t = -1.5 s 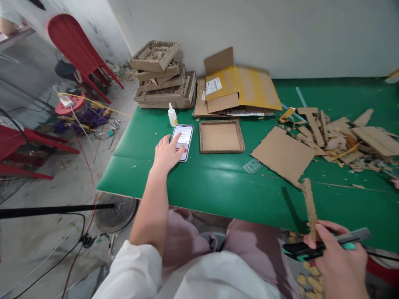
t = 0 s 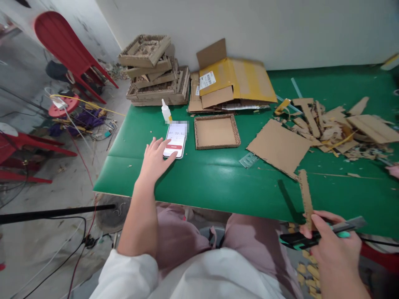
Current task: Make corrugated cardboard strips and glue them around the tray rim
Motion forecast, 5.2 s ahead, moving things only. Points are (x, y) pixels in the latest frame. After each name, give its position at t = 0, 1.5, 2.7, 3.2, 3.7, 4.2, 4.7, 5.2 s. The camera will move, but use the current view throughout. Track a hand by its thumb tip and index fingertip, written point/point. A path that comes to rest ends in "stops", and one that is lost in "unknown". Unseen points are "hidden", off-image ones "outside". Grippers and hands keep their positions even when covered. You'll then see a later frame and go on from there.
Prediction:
left hand: (175, 153)/(170, 141) (173, 171)/(172, 157) (175, 166)/(170, 150) (179, 152)/(172, 137) (177, 152)/(166, 137) (176, 151)/(168, 137) (175, 152)/(167, 140) (171, 151)/(164, 140)

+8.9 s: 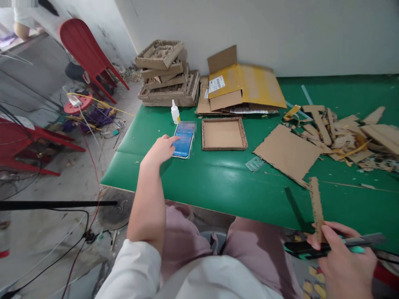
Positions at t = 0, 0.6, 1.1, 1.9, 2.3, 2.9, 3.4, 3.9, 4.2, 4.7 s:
left hand: (171, 146)/(180, 138) (168, 147)/(180, 139) (170, 142)/(180, 131) (167, 149)/(177, 135) (168, 149)/(176, 134) (172, 146)/(177, 133) (172, 152)/(178, 138) (174, 151)/(178, 135) (174, 151)/(177, 137) (174, 154)/(175, 139)

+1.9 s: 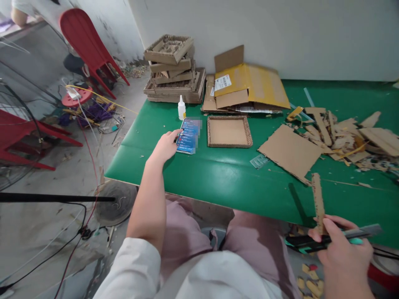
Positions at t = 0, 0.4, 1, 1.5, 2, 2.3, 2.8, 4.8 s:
left hand: (173, 144)/(183, 131) (174, 144)/(182, 130) (178, 141)/(183, 128) (178, 146)/(184, 133) (180, 145)/(184, 131) (181, 146)/(183, 132) (180, 149)/(181, 135) (195, 145)/(185, 132)

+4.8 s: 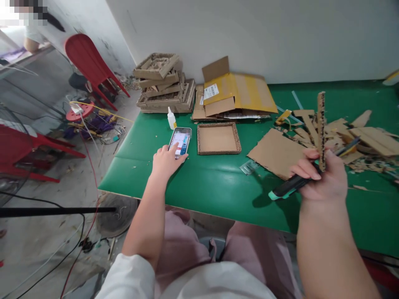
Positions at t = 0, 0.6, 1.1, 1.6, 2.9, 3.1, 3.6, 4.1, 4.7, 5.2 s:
narrow cardboard strip: hidden (289, 139) (239, 155) (241, 154) (240, 159) (241, 160) (238, 161) (238, 166) (238, 168) (242, 163)
black and teal utility knife: hidden (288, 176) (273, 177) (297, 172) (299, 179) (299, 179) (298, 179) (279, 179) (276, 180) (277, 177)
left hand: (185, 155)/(176, 142) (188, 144)/(175, 129) (241, 151)/(241, 145) (250, 161)/(247, 158) (252, 165)/(264, 157) (256, 167)/(263, 159) (257, 168)/(262, 162) (254, 168)/(260, 163) (255, 168)/(261, 162) (249, 169)/(263, 155)

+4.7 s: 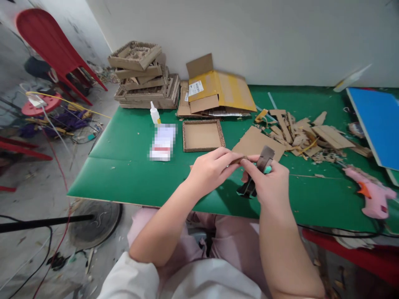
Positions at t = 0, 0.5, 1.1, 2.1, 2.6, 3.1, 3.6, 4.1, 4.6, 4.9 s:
narrow cardboard strip: (222, 164) (226, 158) (228, 157) (224, 152) (192, 125) (162, 129) (154, 128) (184, 132) (203, 155) (203, 156)
black and teal utility knife: (256, 173) (255, 170) (260, 168) (300, 164) (323, 183) (303, 186) stops
shallow cardboard tray: (203, 135) (203, 135) (203, 135) (203, 135) (203, 135) (203, 135) (199, 137) (200, 173) (205, 177) (207, 178)
left hand: (238, 163)/(243, 157) (232, 164)/(244, 150) (235, 162)/(240, 152) (230, 154)/(233, 151) (193, 130)/(191, 127) (155, 123)/(159, 118) (154, 127)/(154, 117) (178, 134)/(182, 130) (192, 155)/(198, 152) (191, 158)/(195, 155)
right hand: (239, 158)/(243, 160) (239, 157)/(242, 158) (247, 152)/(252, 145) (287, 142)/(292, 141) (303, 162)/(303, 158) (273, 163)/(275, 154) (208, 152)/(206, 153) (214, 192)/(212, 191) (215, 152)/(211, 149) (217, 154)/(215, 153)

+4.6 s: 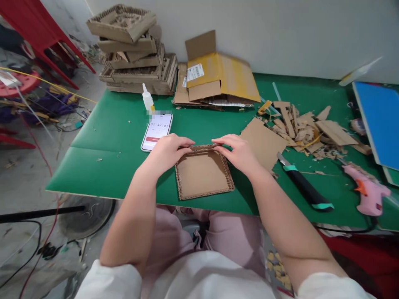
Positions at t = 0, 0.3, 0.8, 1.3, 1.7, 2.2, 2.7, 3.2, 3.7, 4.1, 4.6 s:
narrow cardboard strip: (201, 148) (202, 149) (202, 149) (200, 151) (227, 114) (234, 108) (229, 113) (206, 147) stops
shallow cardboard tray: (203, 173) (205, 173) (205, 173) (204, 173) (205, 172) (195, 158) (199, 163) (205, 168) stops
left hand: (190, 148)/(196, 145) (188, 151)/(193, 148) (186, 154)/(187, 154) (182, 154)/(184, 155) (193, 153)/(193, 145) (175, 161)/(181, 135) (188, 145)/(188, 134) (180, 161)/(179, 146) (183, 159)/(184, 141) stops
right hand: (214, 145)/(210, 141) (216, 147)/(214, 146) (216, 147)/(213, 147) (217, 148)/(217, 150) (242, 128)/(241, 128) (245, 126)/(243, 118) (233, 134)/(233, 132) (226, 150)/(224, 152) (225, 147)/(225, 150) (227, 148)/(224, 150) (227, 149)/(227, 153)

